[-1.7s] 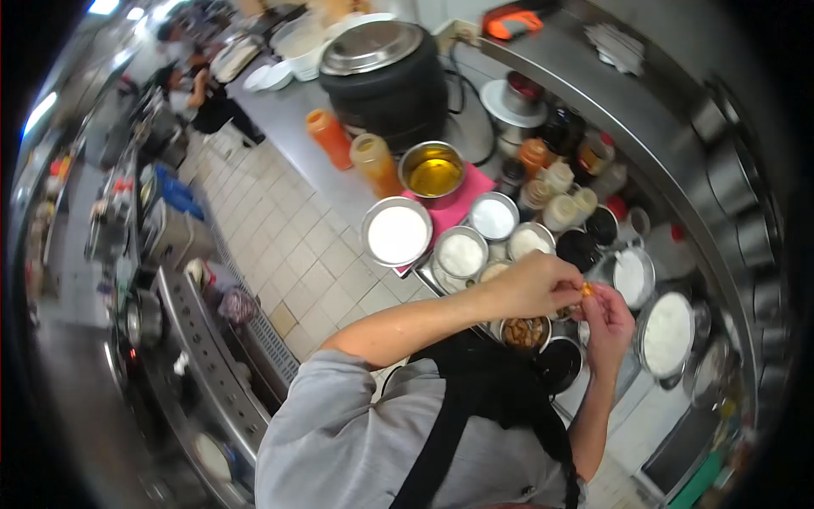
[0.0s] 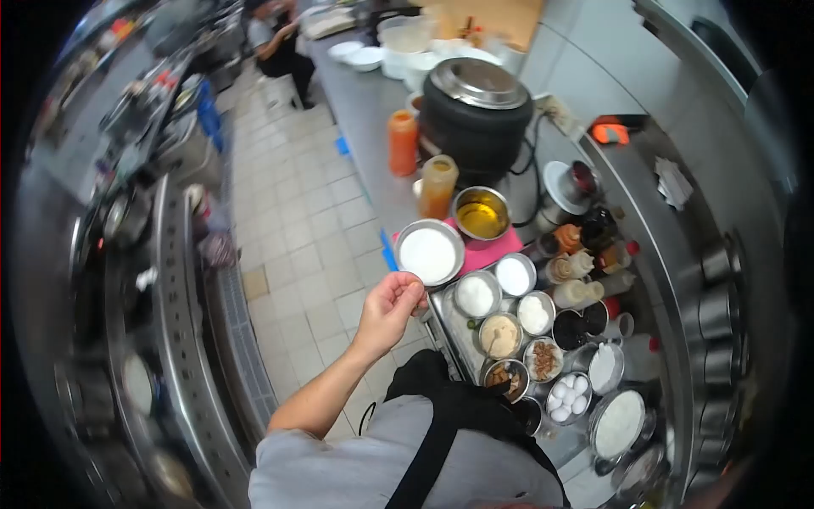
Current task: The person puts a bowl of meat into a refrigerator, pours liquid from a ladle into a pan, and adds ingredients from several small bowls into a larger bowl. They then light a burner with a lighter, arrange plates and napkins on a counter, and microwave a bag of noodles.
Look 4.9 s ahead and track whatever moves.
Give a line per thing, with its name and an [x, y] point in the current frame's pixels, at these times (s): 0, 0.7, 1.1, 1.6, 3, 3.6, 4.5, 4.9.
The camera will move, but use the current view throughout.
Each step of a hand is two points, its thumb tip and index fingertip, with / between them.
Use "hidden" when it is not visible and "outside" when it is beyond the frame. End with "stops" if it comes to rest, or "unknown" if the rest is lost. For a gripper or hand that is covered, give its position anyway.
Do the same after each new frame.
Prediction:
orange long-neck lighter: [610, 132] [610, 132] [610, 132] [610, 132] [605, 149] [671, 179] [265, 426] [213, 453]

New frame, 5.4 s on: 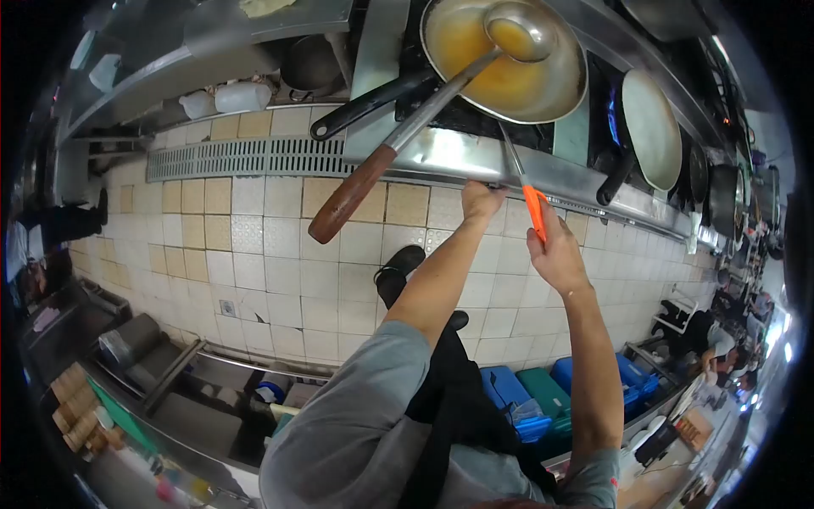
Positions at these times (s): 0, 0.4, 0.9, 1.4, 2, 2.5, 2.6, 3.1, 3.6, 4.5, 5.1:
orange long-neck lighter: [533, 207] [526, 179] [525, 168] [524, 164] [525, 167] [525, 168] [527, 193] [618, 489] outside outside outside
left hand: [507, 186]/[491, 175] [500, 188]/[497, 191] [498, 190]/[493, 190] [498, 195]/[491, 196] [499, 190]/[497, 191] [500, 198]/[487, 196] [482, 224]/[458, 210] [463, 302]/[459, 290] [533, 321]/[533, 316] [564, 326]/[552, 325] [667, 379]/[667, 374]
right hand: [535, 235]/[543, 198] [535, 209]/[535, 174] [528, 203]/[535, 168] [523, 200]/[528, 163] [518, 203]/[520, 180] [518, 204]/[523, 176] [521, 232]/[532, 196] [590, 502]/[614, 496] outside outside [592, 492]/[592, 491]

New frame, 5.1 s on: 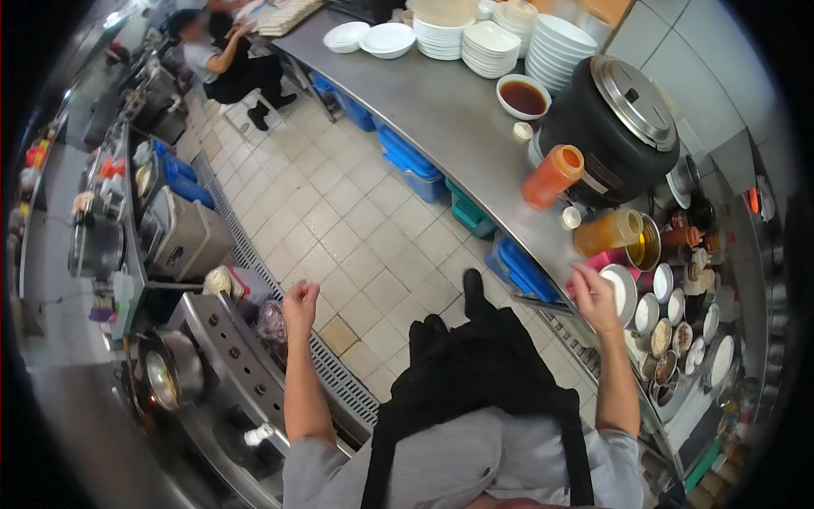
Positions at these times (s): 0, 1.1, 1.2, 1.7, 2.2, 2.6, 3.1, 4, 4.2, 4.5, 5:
translucent plastic cover: [444, 9] [444, 9] [444, 9] [444, 9] [444, 9] [444, 9] [446, 2] [456, 1] outside outside outside
left hand: [314, 287]/[312, 289] [346, 108]/[348, 109] [353, 89]/[355, 89] [416, 60]/[418, 61] [407, 56]/[408, 58] [384, 7]/[385, 15] outside outside outside outside [429, 9]/[425, 8]
right hand: [576, 277]/[574, 263] [422, 123]/[424, 113] [408, 116]/[410, 107] [437, 127]/[440, 124] [460, 110]/[460, 107] [424, 94]/[426, 90] [420, 87]/[424, 85] [422, 90]/[426, 89] [422, 91]/[426, 88] [423, 97]/[428, 94] [425, 96]/[431, 93]

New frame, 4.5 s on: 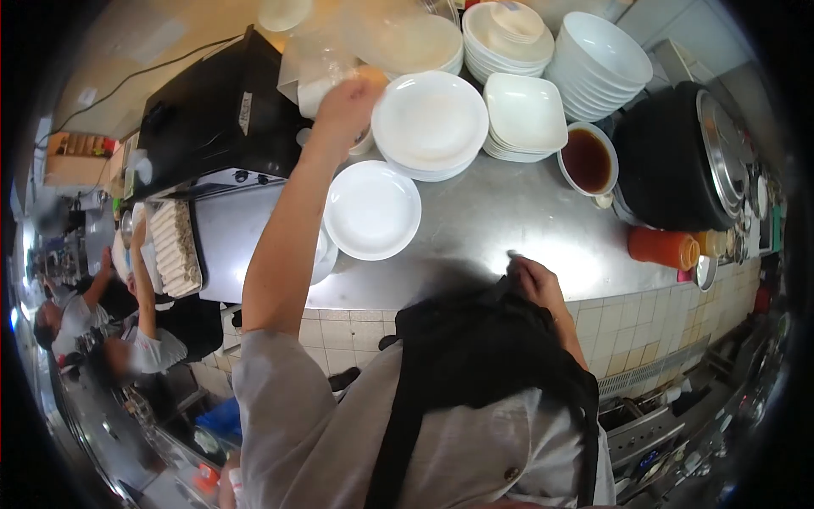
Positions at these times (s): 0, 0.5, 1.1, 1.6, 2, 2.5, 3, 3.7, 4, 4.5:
round white plate: [430, 120] [431, 120] [434, 125] [507, 223] [542, 250] [545, 251] [545, 247] [555, 248] [571, 256] [560, 248]
round white plate: hidden hidden hidden [434, 124] [433, 124] [432, 124] [428, 116] [484, 244] [480, 249] [480, 242]
left hand: [372, 83]/[363, 82] [387, 121]/[376, 123] [394, 121]/[395, 102] [475, 235]/[470, 192] [389, 131]/[370, 126] [382, 127]/[371, 130] [384, 108]/[381, 108] [447, 248]/[442, 213] [452, 257]/[445, 228] [373, 164]/[373, 153]
right hand: [522, 272]/[517, 258] [527, 272]/[524, 258] [530, 255]/[525, 243] [546, 252]/[536, 235] [564, 277]/[563, 267] [565, 276]/[563, 270] [563, 277]/[571, 267] [576, 272]/[587, 262] [592, 280]/[603, 271] [583, 275]/[594, 262]

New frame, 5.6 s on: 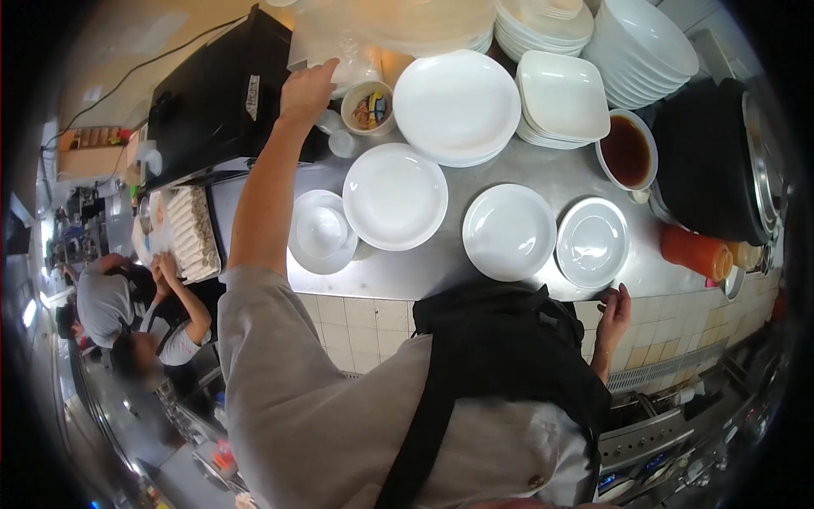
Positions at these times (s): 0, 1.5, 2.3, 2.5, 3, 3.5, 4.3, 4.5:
white paper napkin: hidden hidden hidden hidden hidden [327, 70] [347, 113] [475, 135]
left hand: [326, 83]/[334, 67] [353, 102]/[354, 89] [333, 78]/[335, 67] [341, 86]/[341, 80] [337, 84]/[338, 80] [332, 74]/[333, 67] [364, 104]/[365, 95] [537, 158]/[540, 144]

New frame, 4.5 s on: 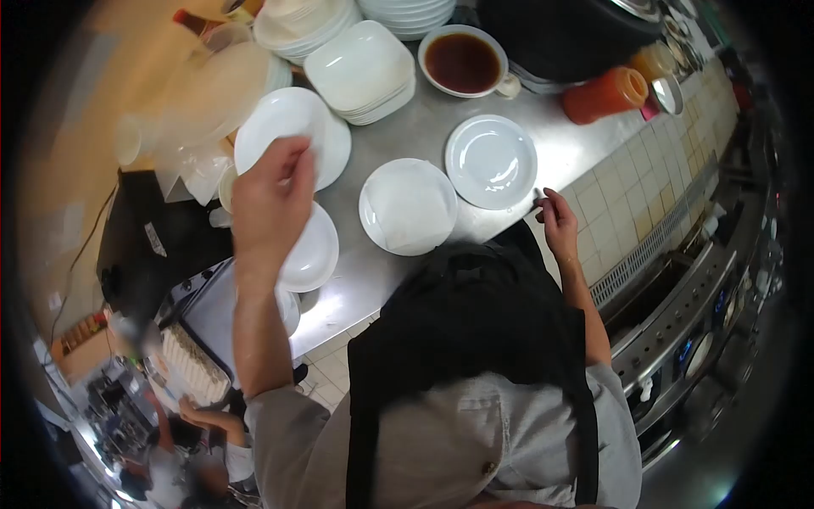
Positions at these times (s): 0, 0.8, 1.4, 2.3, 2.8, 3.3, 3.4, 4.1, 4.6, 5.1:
translucent plastic cover: [214, 92] [214, 92] [214, 92] [214, 92] [214, 92] [214, 92] [214, 92] [208, 89] [163, 76] [149, 94]
white paper napkin: [303, 159] [483, 163] [483, 171] hidden hidden hidden hidden hidden hidden hidden
deep white bowl: hidden hidden outside [506, 109] [498, 162] stops
left hand: [309, 155]/[306, 142] [509, 192]/[515, 185] outside [536, 177]/[537, 162] [503, 214]/[496, 208] [312, 178]/[309, 164] [263, 163]/[261, 154] [229, 131]/[232, 120] [209, 79]/[210, 87] [220, 71]/[220, 65]
right hand: [547, 204]/[545, 192] [585, 194]/[581, 184] [577, 199]/[575, 189] [586, 199]/[582, 189] [587, 182]/[579, 174] [567, 207]/[563, 196] [548, 226]/[545, 215] [521, 240]/[518, 228] [506, 228]/[501, 218] [498, 232]/[494, 221]

